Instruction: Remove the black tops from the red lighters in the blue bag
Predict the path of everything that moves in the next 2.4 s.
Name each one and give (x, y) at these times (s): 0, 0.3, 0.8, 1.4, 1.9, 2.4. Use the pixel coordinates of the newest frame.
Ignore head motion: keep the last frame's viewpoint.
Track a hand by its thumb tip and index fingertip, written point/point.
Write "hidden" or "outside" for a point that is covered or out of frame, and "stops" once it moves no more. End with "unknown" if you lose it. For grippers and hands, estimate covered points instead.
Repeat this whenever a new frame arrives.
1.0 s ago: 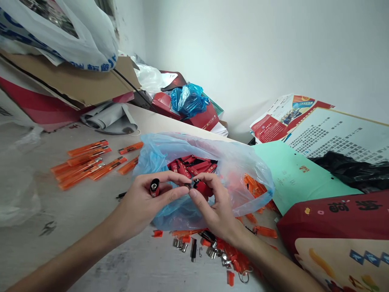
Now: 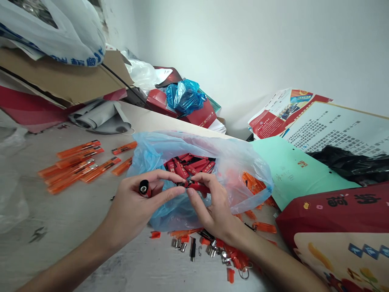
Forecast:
red lighter with black top: (145, 188) (147, 195) (147, 197) (146, 203) (146, 204) (149, 203)
left hand: (185, 185)/(181, 185) (182, 186)/(178, 184) (182, 190)/(179, 186) (182, 194)/(184, 190) (181, 191)/(188, 188) (180, 190)/(189, 190)
right hand: (190, 193)/(191, 180) (188, 194)/(189, 183) (186, 197)/(186, 186) (186, 199)/(185, 187) (188, 195)/(188, 184) (189, 195)/(190, 186)

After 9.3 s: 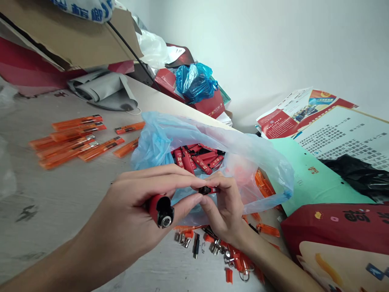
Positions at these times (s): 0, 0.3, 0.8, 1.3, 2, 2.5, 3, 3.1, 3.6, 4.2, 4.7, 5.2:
red lighter with black top: (160, 209) (161, 205) (160, 206) (162, 207) (163, 202) (165, 203) (167, 209) (168, 211) (160, 186) (158, 191) (157, 189) (158, 185)
left hand: (197, 192)/(211, 190) (197, 190)/(215, 189) (196, 192)/(211, 187) (197, 190)/(208, 191) (191, 188)/(204, 186) (192, 188)/(205, 190) (190, 189)/(205, 186) (189, 189)/(205, 186) (191, 183)/(197, 184) (191, 185)/(202, 190) (193, 186)/(201, 191) (194, 184)/(199, 185)
right hand: (201, 200)/(204, 187) (202, 199)/(204, 188) (201, 198)/(204, 187) (200, 198)/(203, 187) (200, 196)/(204, 184) (200, 195)/(202, 185) (200, 194)/(202, 183) (199, 194)/(201, 183) (196, 195)/(194, 183) (198, 193)/(192, 183) (198, 193)/(193, 185) (201, 191)/(197, 184)

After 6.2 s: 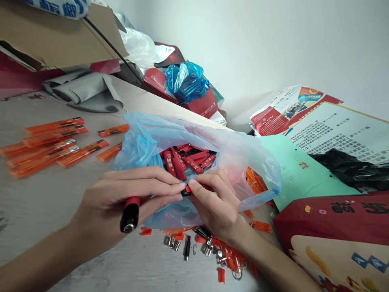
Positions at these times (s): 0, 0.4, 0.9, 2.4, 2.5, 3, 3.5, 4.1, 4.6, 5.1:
red lighter with black top: (131, 213) (136, 205) (133, 229) (136, 261) (135, 264) (146, 201) (147, 197) (129, 207) (142, 202) (146, 199)
red lighter with black top: (188, 190) (193, 195) (189, 201) (197, 211) (198, 209) (198, 203) (197, 197) (193, 210) (196, 206) (197, 203)
left hand: (176, 193)/(189, 197) (184, 198)/(188, 200) (184, 207)/(188, 204) (182, 221)/(192, 218) (182, 220)/(196, 214) (192, 203)/(196, 209) (190, 195)/(190, 204) (189, 206)/(198, 208) (193, 202)/(197, 207) (187, 196)/(197, 194)
right hand: (192, 190)/(185, 187) (184, 203)/(178, 193) (188, 212)/(171, 204) (199, 222)/(179, 208) (194, 219)/(180, 206) (192, 218)/(189, 203) (193, 203)/(185, 207) (192, 215)/(170, 218) (197, 202)/(187, 221) (200, 190)/(202, 219)

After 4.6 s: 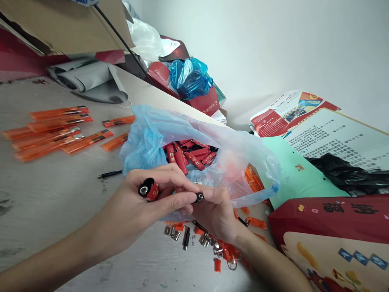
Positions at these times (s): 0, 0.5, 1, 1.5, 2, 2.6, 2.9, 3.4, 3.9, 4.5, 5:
red lighter with black top: (150, 190) (152, 187) (156, 188) (156, 192) (128, 167) (143, 158) (143, 162) (136, 165) (137, 165) (135, 164) (141, 167)
red lighter with black top: (199, 197) (200, 194) (200, 191) (189, 202) (172, 188) (151, 157) (153, 150) (161, 160) (168, 165) (165, 170) (169, 173)
light blue plastic bag of red lighters: (199, 160) (199, 160) (199, 160) (199, 160) (199, 160) (206, 142) (203, 154) stops
left hand: (198, 193)/(201, 197) (192, 187)/(201, 186) (193, 187)/(199, 186) (193, 190)/(200, 184) (181, 168)/(172, 162) (156, 148)/(167, 142) (159, 150)/(166, 144) (173, 164)/(166, 147) (180, 168)/(174, 160) (181, 169)/(173, 162) (182, 173)/(176, 165)
right hand: (201, 193)/(190, 211) (203, 182)/(204, 210) (198, 180)/(204, 209) (195, 177)/(182, 207) (199, 165)/(171, 182) (247, 102)/(280, 75) (212, 140)/(202, 143) (195, 146)/(193, 145) (191, 150)/(190, 148) (194, 154)/(193, 148) (201, 181)/(195, 174)

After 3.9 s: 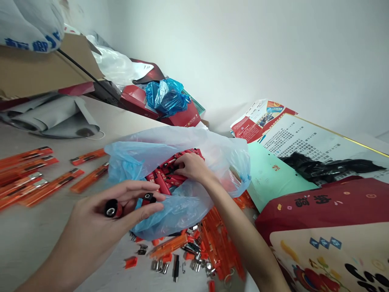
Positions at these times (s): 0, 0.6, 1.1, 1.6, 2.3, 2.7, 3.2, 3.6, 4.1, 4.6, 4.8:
red lighter with black top: (114, 209) (111, 208) (118, 210) (134, 209) (137, 209) (126, 200) (128, 200) (122, 205) (120, 218) (129, 229) (126, 230)
red lighter with black top: (148, 200) (145, 205) (149, 208) (151, 202) (150, 203) (144, 215) (151, 220) (150, 216) (156, 208) (170, 216) (178, 215)
small black lighter cap: hidden hidden (185, 203) hidden hidden (187, 185) (166, 207) (161, 222) (169, 210) (177, 203) (181, 200)
left hand: (160, 201)/(154, 192) (161, 202)/(153, 194) (163, 205)/(157, 196) (156, 199)/(155, 191) (161, 207)/(155, 195) (163, 198)/(159, 192) (157, 189)/(160, 195) (156, 187)/(156, 198) (140, 192)/(155, 191) (156, 199)/(168, 195) (166, 213)/(173, 201)
right hand: (175, 172)/(173, 170) (177, 177)/(175, 172) (184, 207)/(177, 201) (192, 165)/(186, 170) (189, 149)/(190, 161) (189, 187)/(184, 192) (162, 216)/(159, 221) (154, 228)/(152, 226) (162, 218)/(157, 210) (182, 198)/(173, 204) (184, 197)/(177, 207)

